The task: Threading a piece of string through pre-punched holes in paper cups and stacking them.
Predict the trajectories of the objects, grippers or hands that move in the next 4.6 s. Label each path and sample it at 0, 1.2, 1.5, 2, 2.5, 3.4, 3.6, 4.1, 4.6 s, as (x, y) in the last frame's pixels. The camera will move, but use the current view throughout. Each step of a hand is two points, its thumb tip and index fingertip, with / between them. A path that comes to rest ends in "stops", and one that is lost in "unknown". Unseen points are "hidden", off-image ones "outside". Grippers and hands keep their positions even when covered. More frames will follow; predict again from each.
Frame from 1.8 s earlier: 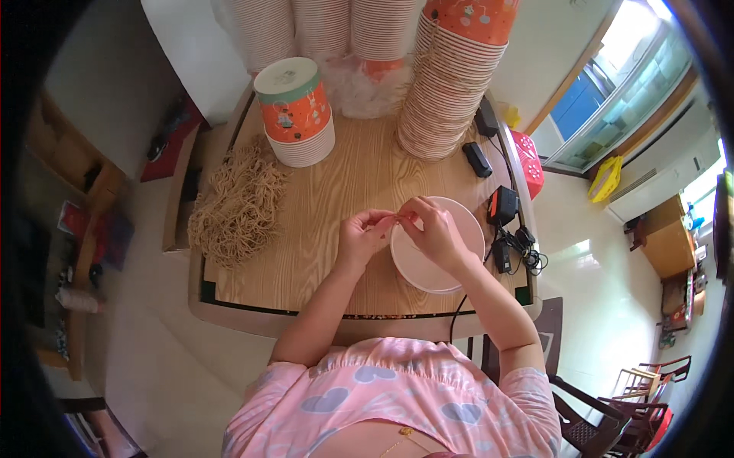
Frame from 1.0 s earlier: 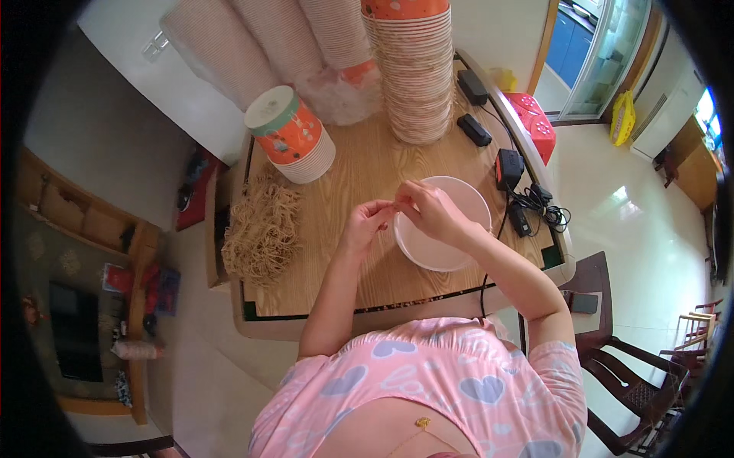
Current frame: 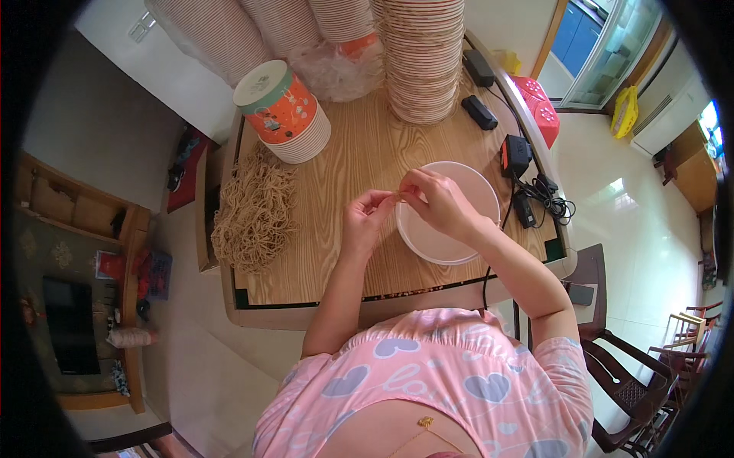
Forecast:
piece of tan string: (398, 196) (396, 199) (396, 203) (397, 203) (396, 203) (474, 230) stops
right hand: (405, 197)/(409, 190) (405, 201)/(410, 194) (405, 202)/(405, 198) (402, 206)/(403, 202) (405, 203)/(407, 199) (400, 211)/(402, 207) stops

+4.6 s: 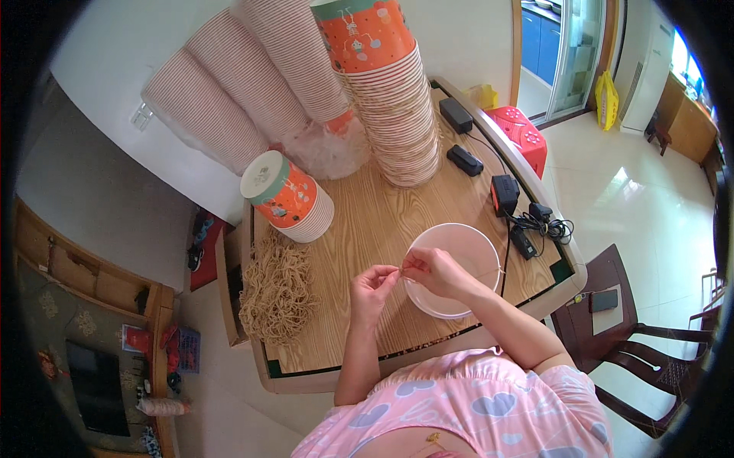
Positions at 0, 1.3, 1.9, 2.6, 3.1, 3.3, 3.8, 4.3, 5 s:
orange paper cup with white inside: (452, 270) (452, 270) (452, 270) (451, 270) (452, 271) (453, 269) (450, 271) (444, 293) (446, 295)
piece of tan string: (478, 275) (478, 275) (478, 274) (478, 275) (478, 276) (480, 274) (410, 266) (421, 253) (434, 291)
left hand: (395, 274)/(396, 269) (392, 273)/(395, 271) (394, 275)/(395, 272) (396, 275)/(395, 272) (396, 276)/(397, 272) (397, 274)/(398, 271) (396, 270)/(399, 267) (396, 259)/(398, 256) (410, 252)/(411, 250)
right hand: (407, 272)/(408, 269) (407, 271)/(409, 268) (406, 272)/(409, 269) (406, 272)/(409, 268) (405, 273)/(409, 268) (406, 272)/(409, 267) (414, 256)/(411, 247) (439, 249)/(440, 243) (419, 247)/(420, 244)

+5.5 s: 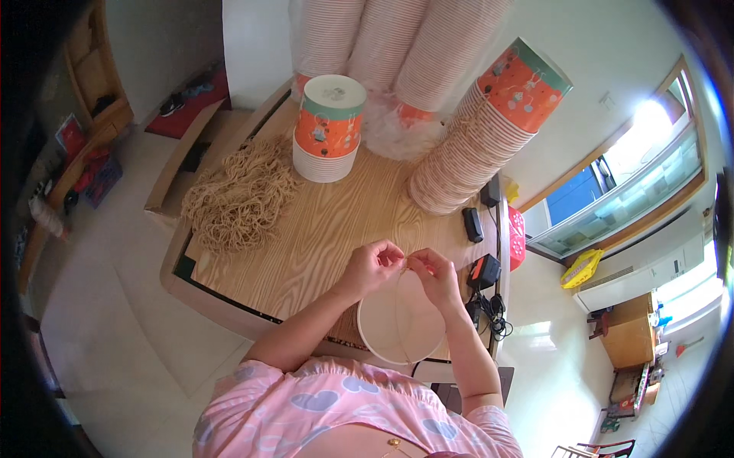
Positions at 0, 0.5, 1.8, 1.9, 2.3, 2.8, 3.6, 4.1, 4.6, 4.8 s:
piece of tan string: (398, 309) (391, 311) (387, 312) (387, 312) (388, 313) (389, 312) (387, 312) (403, 306) (407, 267) (394, 271)
left hand: (402, 261)/(400, 258) (396, 261)/(398, 259) (401, 264)/(399, 263) (401, 264)/(399, 262) (398, 262)/(399, 261) (396, 259)/(399, 259) (396, 259)/(396, 256) (405, 271)/(399, 268) (395, 243)/(397, 240) (405, 261)/(407, 248)

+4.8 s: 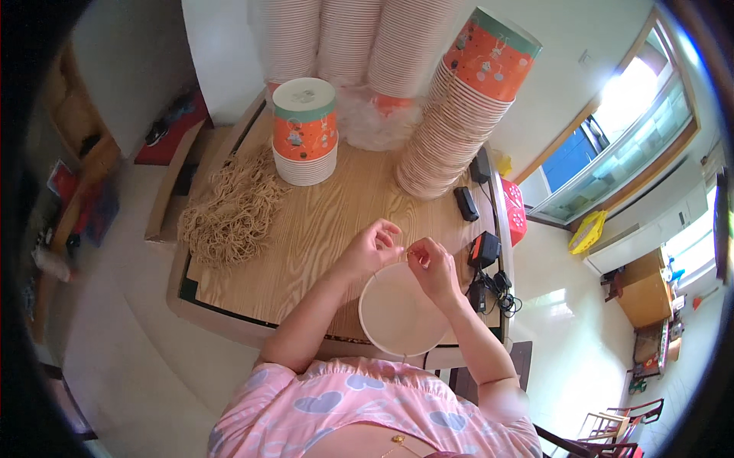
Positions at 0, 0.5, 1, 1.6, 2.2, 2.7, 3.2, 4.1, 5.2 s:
orange paper cup with white inside: (403, 309) (400, 317) (399, 318) (399, 320) (398, 317) (389, 303) (390, 314) (391, 312) (390, 301)
piece of tan string: (390, 261) (400, 258) (391, 260) (389, 262) (369, 290) (404, 254) (410, 265) (415, 258) (372, 296)
left hand: (399, 250)/(399, 237) (401, 259)/(399, 253) (392, 253)/(389, 255) (389, 251)/(386, 252) (386, 255)/(384, 255) (395, 253)/(396, 248) (403, 268)/(405, 257) (413, 259)/(411, 248) (412, 257)/(410, 253)
right hand: (412, 257)/(415, 252) (408, 263)/(411, 257) (401, 264)/(403, 258) (401, 264)/(403, 260) (403, 261)/(404, 258) (417, 258)/(418, 256) (415, 270)/(416, 268) (418, 267)/(420, 266) (427, 264)/(422, 269)

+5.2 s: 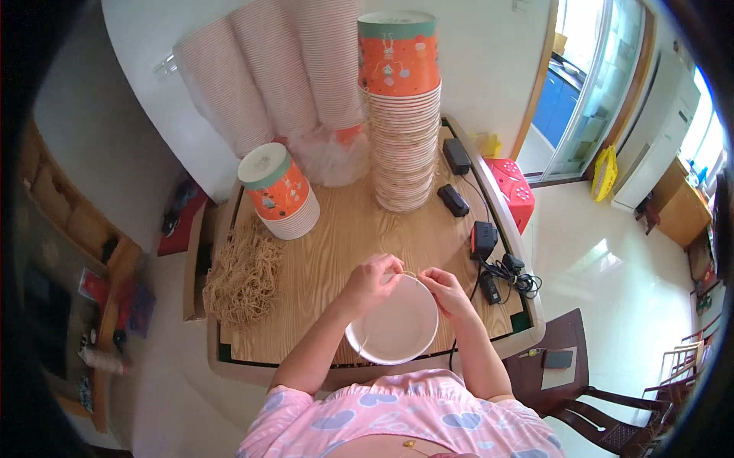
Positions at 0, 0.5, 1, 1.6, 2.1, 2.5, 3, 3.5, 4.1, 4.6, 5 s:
orange paper cup with white inside: (392, 321) (390, 325) (383, 328) (385, 328) (385, 328) (387, 326) (384, 330) (409, 290) (413, 290) (414, 286) (412, 300)
piece of tan string: (374, 321) (402, 281) (393, 324) (392, 319) (378, 321) (385, 320) (382, 324) (403, 320) (402, 317) (401, 308) (397, 252)
left hand: (398, 274)/(395, 271) (400, 265)/(396, 266) (399, 278)/(395, 275) (401, 273)/(403, 264) (397, 275)/(400, 270) (398, 277)/(395, 274) (390, 280)/(387, 281) (395, 302)/(396, 296) (400, 308)/(397, 302) (405, 302)/(402, 296) (355, 254)/(355, 251)
right hand: (421, 275)/(418, 281) (418, 277)/(416, 278) (415, 276)/(410, 278) (403, 276)/(401, 277) (414, 274)/(407, 279) (411, 275)/(406, 280) (409, 287)/(407, 291) (408, 304)/(412, 299) (414, 311)/(420, 305) (412, 316)/(416, 302) (449, 269)/(453, 260)

